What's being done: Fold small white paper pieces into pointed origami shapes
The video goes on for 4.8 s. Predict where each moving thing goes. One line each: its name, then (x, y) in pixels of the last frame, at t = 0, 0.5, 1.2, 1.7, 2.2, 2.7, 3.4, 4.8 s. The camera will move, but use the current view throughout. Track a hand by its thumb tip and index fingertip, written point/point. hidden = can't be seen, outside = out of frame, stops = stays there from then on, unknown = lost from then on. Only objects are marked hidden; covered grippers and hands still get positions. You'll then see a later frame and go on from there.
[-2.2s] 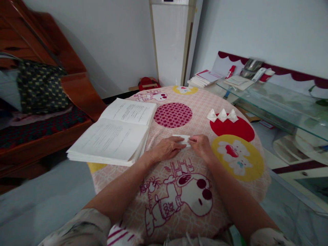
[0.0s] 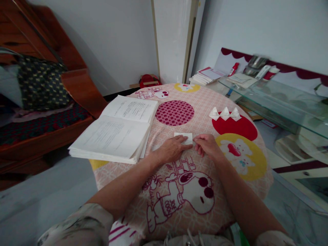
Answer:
small white paper piece: (185, 138) (184, 137) (182, 139) (184, 138) (182, 145) (182, 150) (181, 149) (179, 152)
left hand: (183, 150)/(192, 146) (180, 149)/(188, 148) (170, 143)/(171, 146) (179, 143)/(182, 144) (181, 139)/(182, 141) (182, 141)/(179, 144) (181, 141)/(179, 143) (185, 139)/(182, 141)
right hand: (194, 140)/(193, 142) (189, 139)/(187, 137) (189, 142)/(187, 139) (189, 139)/(186, 138) (187, 140)/(185, 142) (188, 142)/(187, 144) (186, 140)/(189, 146) (185, 142)/(185, 145)

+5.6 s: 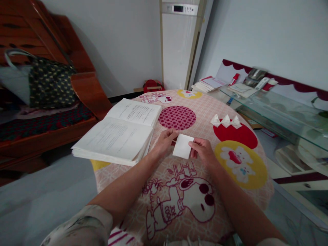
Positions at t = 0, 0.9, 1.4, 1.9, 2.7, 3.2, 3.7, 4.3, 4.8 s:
small white paper piece: (183, 146) (185, 147) (187, 176) (188, 176) (190, 143) (185, 148) (187, 150) stops
left hand: (181, 132)/(178, 138) (187, 145)/(186, 146) (188, 152)/(186, 152) (189, 163)/(189, 164) (183, 142)/(181, 143) (174, 144)/(174, 142) (180, 153)/(188, 154) (175, 164)/(187, 155) (174, 161)/(187, 154)
right hand: (188, 143)/(190, 149) (195, 143)/(189, 143) (194, 143)/(191, 142) (194, 142)/(192, 142) (194, 142)/(192, 135) (195, 147)/(193, 135) (197, 151)/(191, 142) (192, 153)/(185, 154) (191, 158)/(184, 160)

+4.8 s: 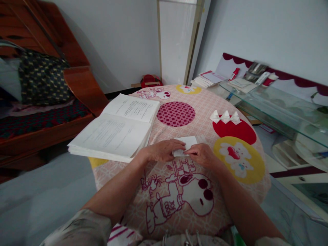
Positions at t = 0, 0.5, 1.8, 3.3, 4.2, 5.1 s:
left hand: (173, 157)/(186, 150) (174, 152)/(184, 151) (179, 143)/(179, 145) stops

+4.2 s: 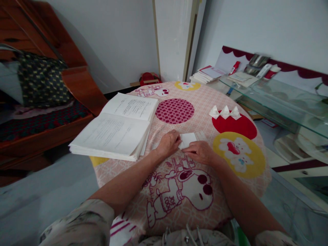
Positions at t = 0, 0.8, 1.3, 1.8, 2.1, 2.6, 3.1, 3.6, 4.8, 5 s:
left hand: (179, 141)/(179, 142) (179, 141)/(179, 142) (178, 146)/(181, 130) (170, 142)/(177, 130) (169, 137)/(176, 128) (174, 142)/(178, 129) (174, 142)/(177, 129) (174, 142)/(178, 130) (175, 139)/(176, 138) (174, 140)/(177, 138)

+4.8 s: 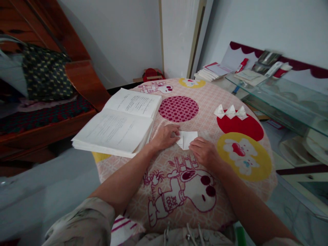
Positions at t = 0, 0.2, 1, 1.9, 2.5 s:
small white paper piece: (186, 139) (186, 139) (181, 137) stops
left hand: (178, 137)/(179, 137) (177, 138)/(180, 137) (179, 149)/(183, 151) (181, 153)/(187, 150) (179, 149)/(185, 148)
right hand: (192, 148)/(188, 153) (191, 150)/(188, 155) (190, 140)/(184, 134) (187, 137)/(183, 134) (185, 138)/(182, 135)

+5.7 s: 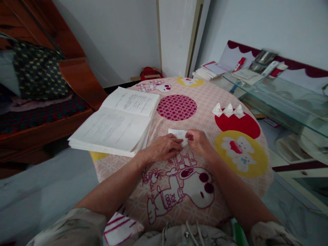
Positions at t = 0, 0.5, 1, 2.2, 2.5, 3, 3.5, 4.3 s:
right hand: (190, 141)/(185, 140) (184, 142)/(182, 138) (185, 151)/(184, 154) unknown

